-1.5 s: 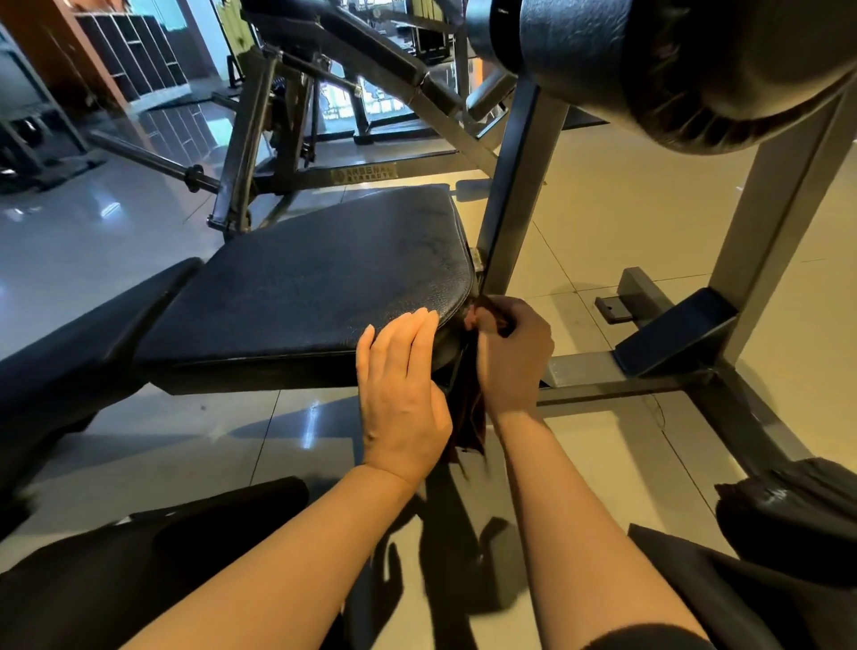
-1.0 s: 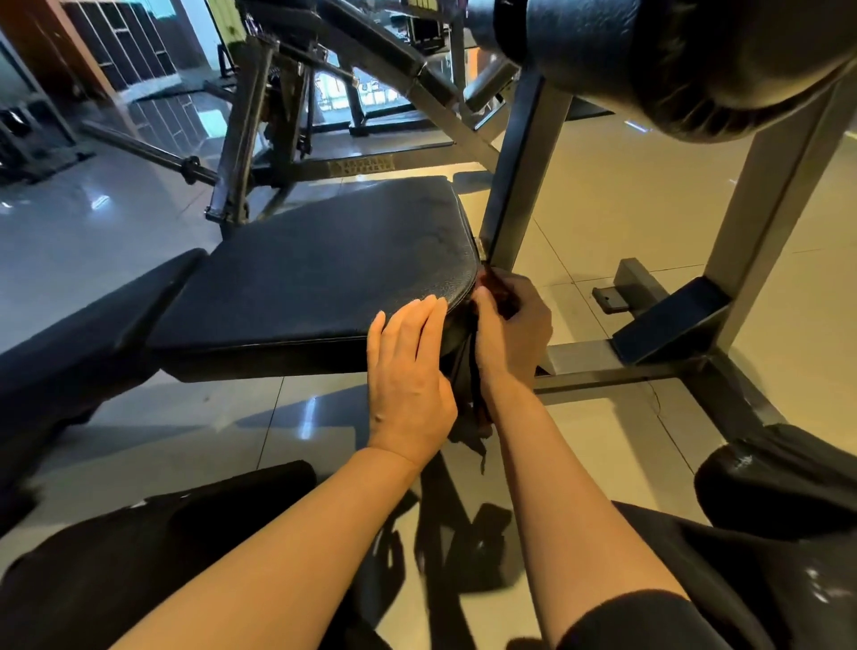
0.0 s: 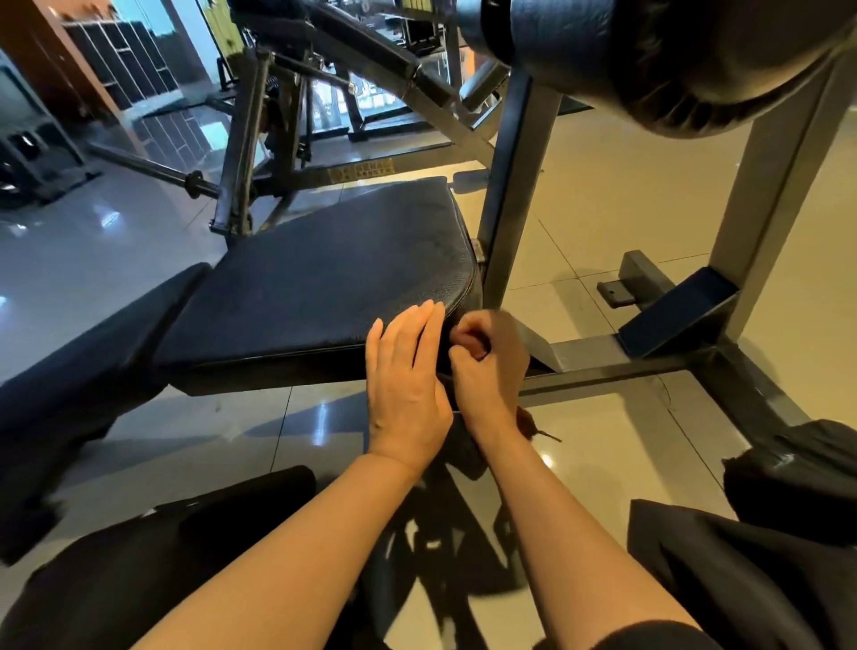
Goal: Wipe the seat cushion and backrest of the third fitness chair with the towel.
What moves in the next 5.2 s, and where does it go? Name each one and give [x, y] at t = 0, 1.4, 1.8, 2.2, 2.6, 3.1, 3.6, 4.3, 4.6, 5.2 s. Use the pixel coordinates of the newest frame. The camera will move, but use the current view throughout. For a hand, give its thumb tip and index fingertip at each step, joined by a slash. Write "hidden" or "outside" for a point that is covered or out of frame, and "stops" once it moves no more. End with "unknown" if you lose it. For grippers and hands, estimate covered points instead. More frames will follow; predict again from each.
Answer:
dark reddish-brown towel: [475, 355] [530, 411] [460, 390] [503, 318] [480, 368] [482, 343] [471, 346] [444, 382] [446, 388] [424, 378]
left hand: [426, 367]/[434, 302] [423, 332]/[431, 295] [425, 332]/[431, 295] [429, 331]/[431, 295] [433, 328]/[434, 296] [429, 334]/[432, 294] [360, 387]/[359, 323] [341, 436]/[336, 360] [330, 426]/[334, 353] [284, 425]/[283, 352]
right hand: [460, 344]/[454, 333] [466, 344]/[460, 321] [488, 339]/[488, 309] [471, 300]/[481, 285] [487, 293]/[479, 268] [483, 336]/[483, 312] [470, 345]/[475, 323] [435, 374]/[441, 354] [447, 382]/[449, 363] [424, 374]/[426, 352]

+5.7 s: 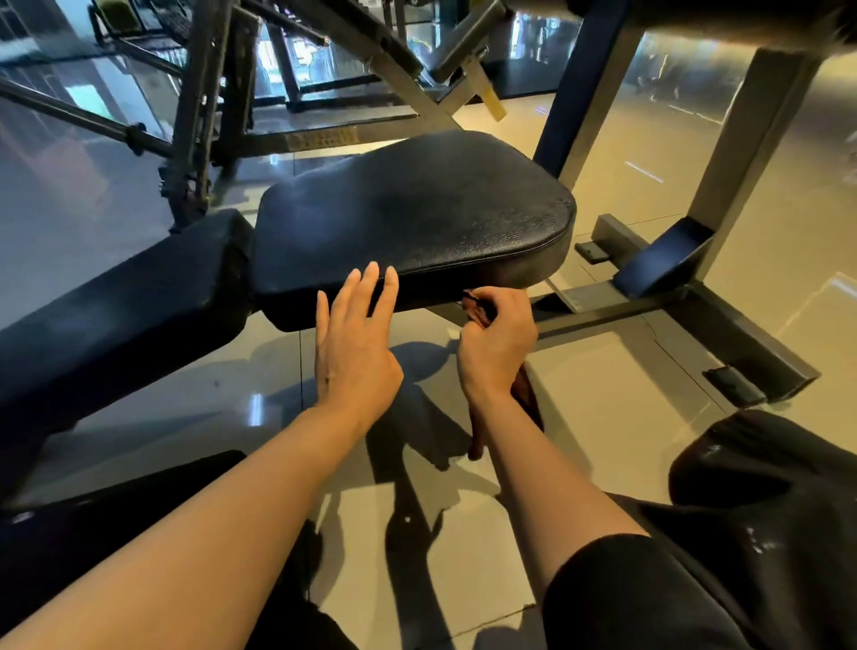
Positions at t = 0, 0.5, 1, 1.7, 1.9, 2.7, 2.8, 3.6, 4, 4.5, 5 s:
dark reddish-brown towel: [498, 362] [485, 355] [480, 323] [488, 319] [488, 310] [401, 378] [390, 373] [208, 392] outside outside outside
left hand: [370, 339]/[381, 257] [370, 342]/[380, 264] [420, 325]/[439, 256] [427, 338]/[440, 259] [426, 340]/[439, 261] [295, 364]/[289, 283] [280, 372]/[273, 295] [215, 376]/[178, 322] outside outside outside
right hand: [483, 317]/[480, 289] [530, 282]/[538, 261] [509, 280]/[502, 256] [509, 287]/[506, 270] [518, 287]/[514, 269] [412, 306]/[420, 278] [366, 325]/[366, 300] [180, 330]/[157, 320] outside outside outside

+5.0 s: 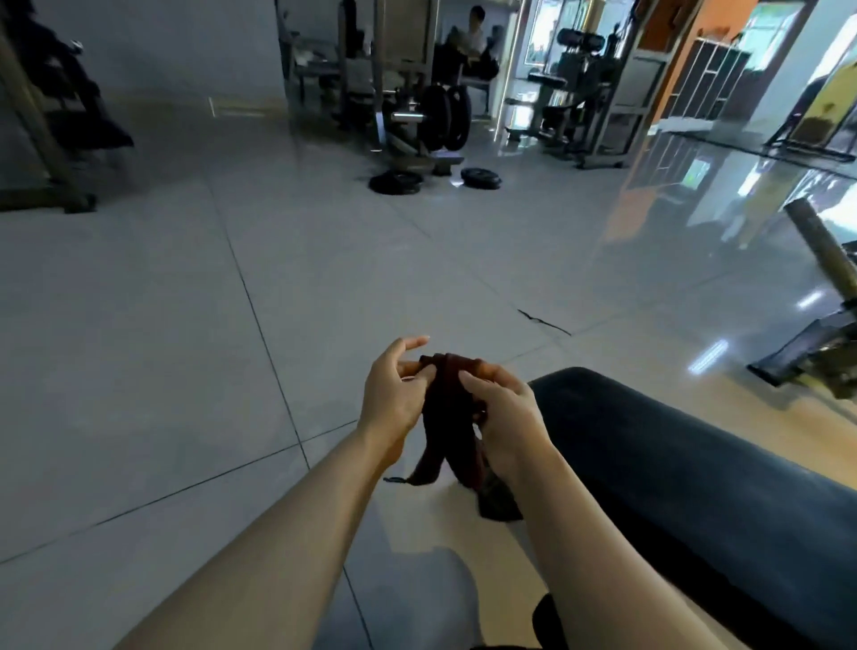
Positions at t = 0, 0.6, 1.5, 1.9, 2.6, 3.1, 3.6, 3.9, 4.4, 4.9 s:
dark reddish-brown towel: [450, 418] [438, 302] outside outside outside outside [833, 77] outside [809, 202] [811, 212]
left hand: [430, 365]/[431, 341] [407, 269]/[398, 268] outside outside outside outside [824, 70]/[834, 70] [846, 108]/[855, 104] [797, 196]/[818, 191] [803, 207]/[823, 206]
right hand: [463, 378]/[457, 377] [475, 294]/[467, 276] outside outside outside outside [855, 80]/[856, 76] outside [806, 210]/[827, 210] [813, 219]/[830, 216]

